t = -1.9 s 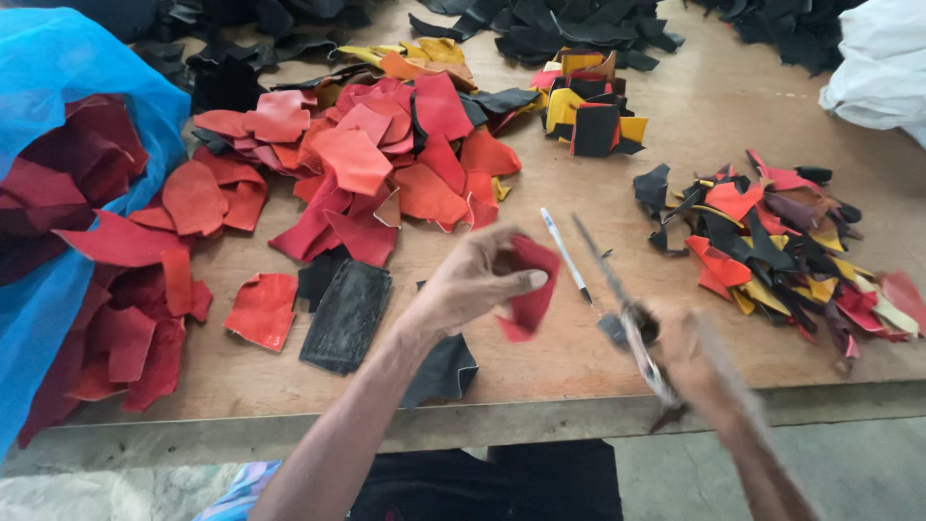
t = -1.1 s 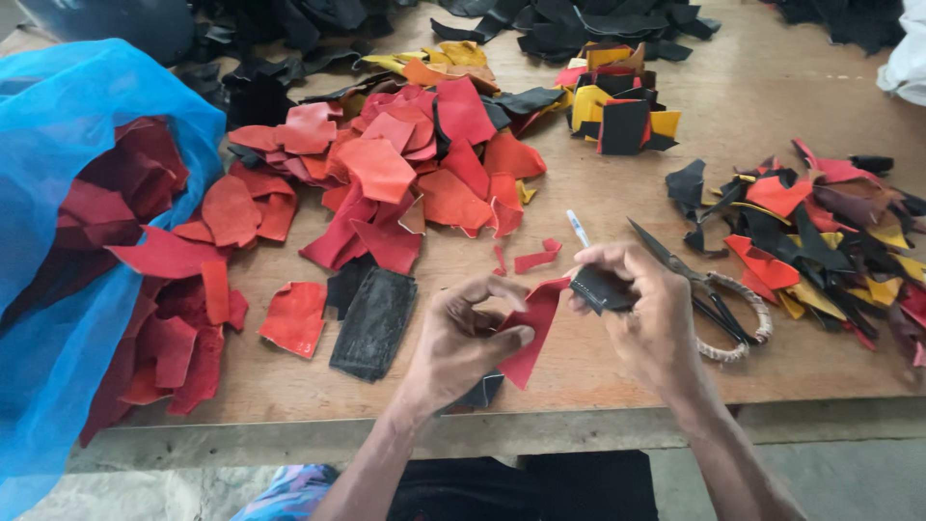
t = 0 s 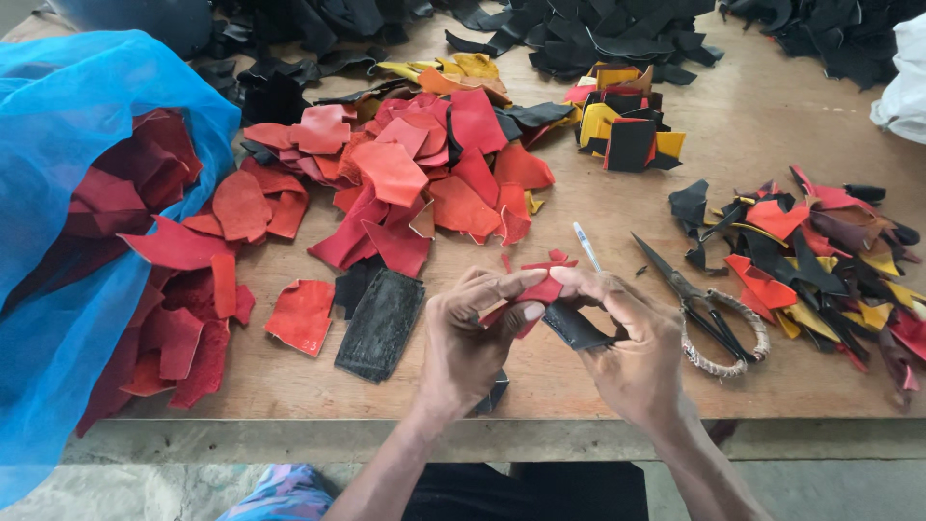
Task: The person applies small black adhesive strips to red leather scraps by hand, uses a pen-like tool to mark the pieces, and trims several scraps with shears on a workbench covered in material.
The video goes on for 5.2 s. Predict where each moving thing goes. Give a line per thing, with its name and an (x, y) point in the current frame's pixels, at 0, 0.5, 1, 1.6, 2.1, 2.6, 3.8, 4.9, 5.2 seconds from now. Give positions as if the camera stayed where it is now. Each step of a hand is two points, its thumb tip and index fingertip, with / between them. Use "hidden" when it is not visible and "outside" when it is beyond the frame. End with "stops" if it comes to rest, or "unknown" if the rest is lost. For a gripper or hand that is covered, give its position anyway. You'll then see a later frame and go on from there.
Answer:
tapered crimson leather piece: (527, 300) (519, 309) (518, 309) (529, 313) (538, 298) (542, 306) (395, 395) hidden hidden
irregular black leather scrap: (492, 394) (492, 394) (492, 394) (492, 394) (492, 394) (492, 394) (492, 394) (504, 343) (505, 354)
left hand: (540, 313)/(539, 273) (537, 307)/(537, 287) (518, 296)/(516, 263) (529, 308)/(535, 292) (525, 261)/(530, 251) (527, 293)/(531, 257) (426, 332)/(435, 344) (513, 396)/(491, 328) (508, 393)/(497, 343)
right hand: (561, 320)/(563, 271) (548, 314)/(556, 284) (542, 338)/(530, 301) (551, 323)/(555, 301) (554, 293)/(555, 269) (559, 307)/(549, 283) (524, 390)/(502, 382) (544, 383)/(532, 332) (546, 381)/(521, 337)

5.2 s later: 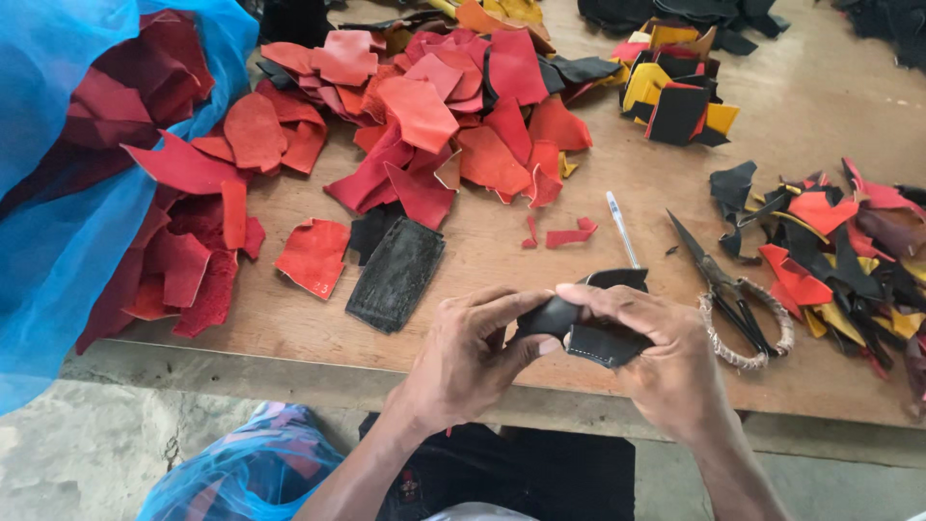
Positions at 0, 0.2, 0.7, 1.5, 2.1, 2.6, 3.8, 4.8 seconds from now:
tapered crimson leather piece: hidden hidden hidden hidden (588, 325) (588, 283) (596, 279) (565, 310)
irregular black leather scrap: (567, 307) (549, 315) (553, 302) (567, 278) (590, 253) (590, 253) (589, 237) (564, 270)
left hand: (558, 349)/(550, 297) (557, 337)/(557, 301) (546, 316)/(542, 301) (554, 316)/(530, 280) (575, 307)/(581, 218) (572, 321)/(552, 292) (583, 291)/(580, 253) (560, 319)/(555, 300)
right hand: (592, 342)/(573, 294) (584, 330)/(570, 291) (578, 311)/(553, 286) (585, 318)/(582, 287) (609, 319)/(611, 285) (614, 283)/(615, 252) (605, 281)/(612, 232) (596, 307)/(598, 278)

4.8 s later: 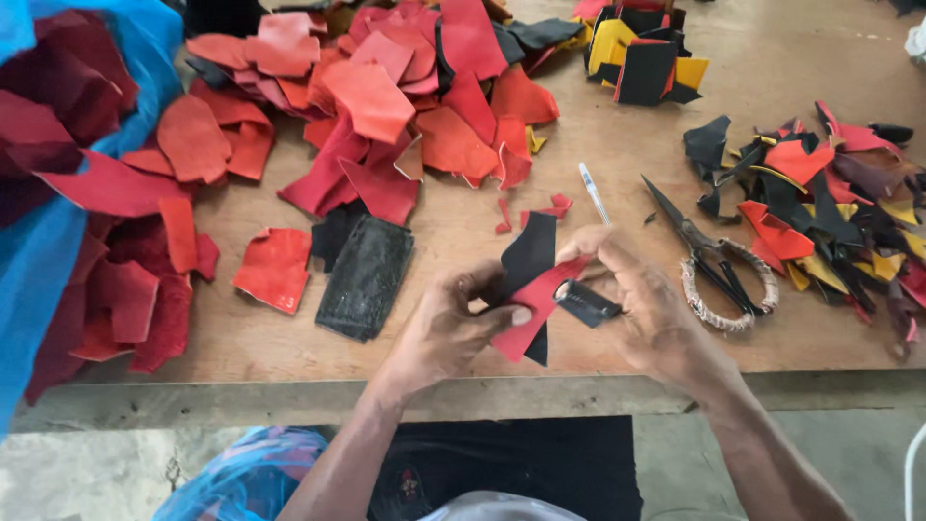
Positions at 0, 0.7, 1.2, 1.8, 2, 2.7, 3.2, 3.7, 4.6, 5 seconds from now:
tapered crimson leather piece: (532, 308) (576, 331) (732, 56) (671, 84) (664, 82) (649, 78) (662, 99) stops
irregular black leather scrap: (528, 263) (577, 349) (678, 43) (644, 73) (643, 71) (669, 98) (690, 119) stops
heap of multicolored leather offcuts: (817, 210) (817, 210) (817, 210) (817, 210) (817, 210) (817, 210) (860, 198) (887, 220) hidden hidden
left hand: (530, 315)/(523, 293) (557, 326)/(574, 284) (593, 213)/(592, 176) (563, 245)/(579, 206) (558, 249)/(578, 209) (559, 249)/(575, 213) (553, 242)/(568, 212) (562, 241)/(563, 222) (413, 297)/(373, 235) (379, 305)/(351, 241)
right hand: (568, 299)/(567, 267) (625, 311)/(590, 284) (756, 98)/(739, 65) (702, 88)/(684, 59) (688, 90)/(668, 74) (670, 79)/(661, 66) (674, 173)/(668, 131) (794, 186)/(782, 154) (655, 267)/(655, 220) (710, 263)/(700, 232)

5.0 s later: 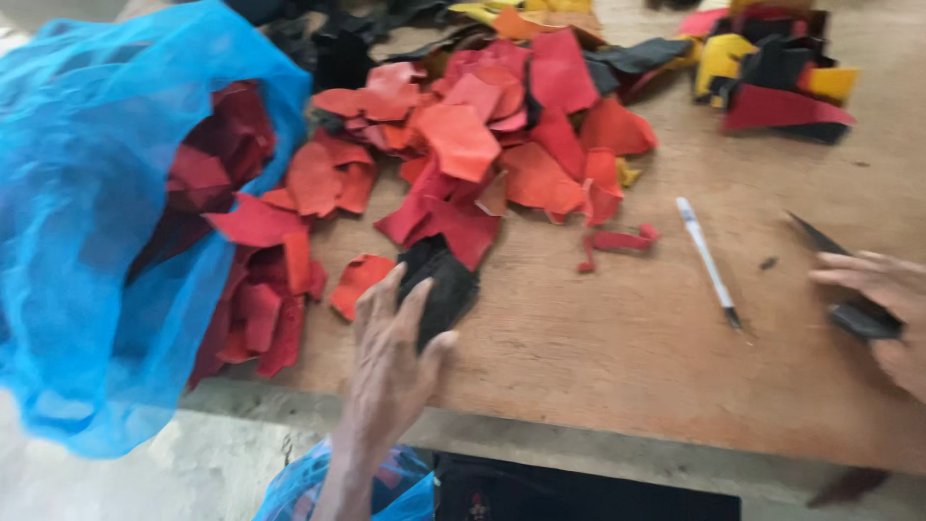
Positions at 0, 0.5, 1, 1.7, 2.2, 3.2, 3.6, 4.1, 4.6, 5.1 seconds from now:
shears with wrapped handle: (846, 269) (854, 294) stops
curved pointed red leather scrap: (459, 229) (459, 229) (446, 222) (553, 341) (555, 339) (545, 341) (543, 321) (545, 328) (563, 338) (554, 353)
black rectangular template: (443, 294) (443, 294) (443, 294) (443, 294) (452, 300) (435, 311) (431, 322) (436, 317) (425, 319) (421, 321)
left hand: (446, 337)/(422, 279) (491, 241)/(446, 194) (439, 238)/(412, 211) (538, 300)/(545, 282) (464, 290)/(460, 267) (450, 334)/(409, 286) (458, 344)/(409, 287) (456, 333)/(414, 287) (417, 321)/(397, 293) (412, 326)/(393, 302)
right hand: (832, 302)/(818, 265) (718, 321)/(718, 282) (719, 319)/(716, 286) (729, 306)/(720, 284) (695, 343)/(689, 303) (596, 315)/(586, 304) (576, 299)/(569, 252) (631, 329)/(564, 292) (656, 330)/(609, 328) (584, 310)/(575, 295)

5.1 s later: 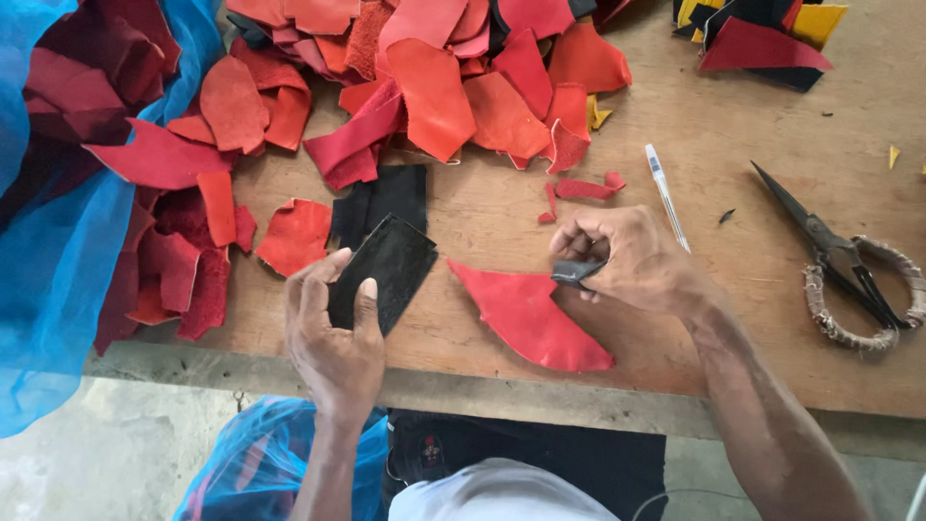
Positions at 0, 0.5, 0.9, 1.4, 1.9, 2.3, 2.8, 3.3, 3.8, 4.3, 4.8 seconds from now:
curved pointed red leather scrap: (530, 316) (543, 306) (574, 323) (546, 329) (545, 310) (533, 313) (533, 314) (549, 311) stops
black rectangular template: (380, 275) (381, 282) (533, 272) (621, 163) (625, 279) (583, 294) (582, 283) (662, 277) (611, 275) (589, 288) (583, 259)
left hand: (369, 286)/(345, 258) (342, 280)/(336, 260) (486, 267)/(480, 234) (504, 355)/(502, 315) (504, 329)/(514, 289) (508, 329)/(499, 271) (508, 334)/(493, 278) (502, 330)/(489, 301) (504, 326)/(492, 306) (508, 330)/(491, 312) (510, 334)/(488, 321)
right hand: (567, 269)/(557, 251) (571, 249)/(569, 237) (560, 266)/(555, 237) (668, 165)/(673, 120) (666, 248)/(654, 216) (622, 264)/(611, 235) (615, 255)/(604, 205) (732, 284)/(720, 246) (662, 314)/(646, 292) (637, 329)/(629, 311) (639, 302)/(621, 277)

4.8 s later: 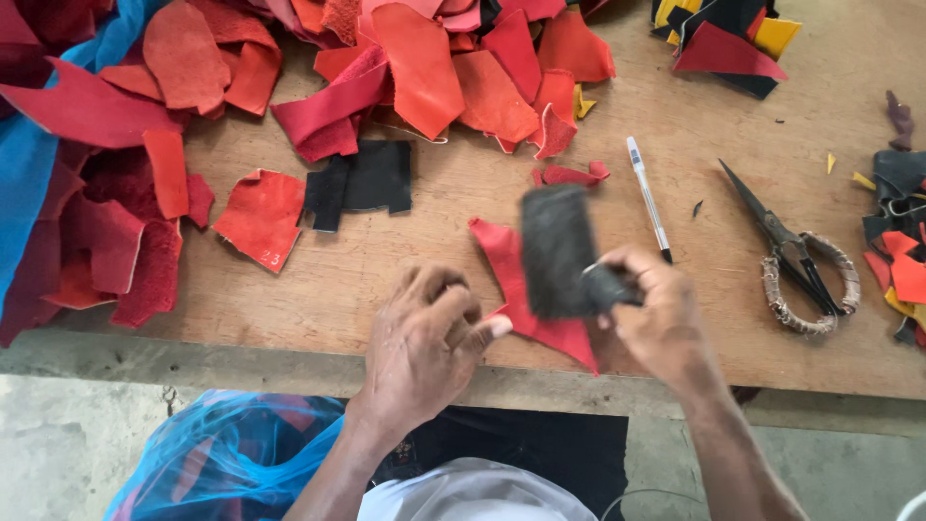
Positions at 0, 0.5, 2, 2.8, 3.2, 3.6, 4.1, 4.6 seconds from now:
curved pointed red leather scrap: (522, 300) (543, 265) (581, 272) (580, 264) (590, 282) (617, 268) (620, 283) (620, 283)
black rectangular template: (558, 250) (657, 218) (680, 219) (589, 315) (648, 265) (647, 284) (662, 270) (603, 267)
left hand: (494, 321)/(471, 309) (500, 319)/(476, 233) (531, 347)/(534, 309) (535, 340)/(536, 305) (526, 250)/(586, 182) (530, 343)/(528, 308) (553, 309)/(543, 225) (571, 326)/(545, 251)
right hand: (609, 294)/(592, 270) (690, 265)/(687, 254) (694, 266)/(692, 262) (638, 345)/(626, 328) (693, 306)/(687, 296) (689, 322)/(684, 309) (686, 316)/(686, 305) (633, 313)/(631, 301)

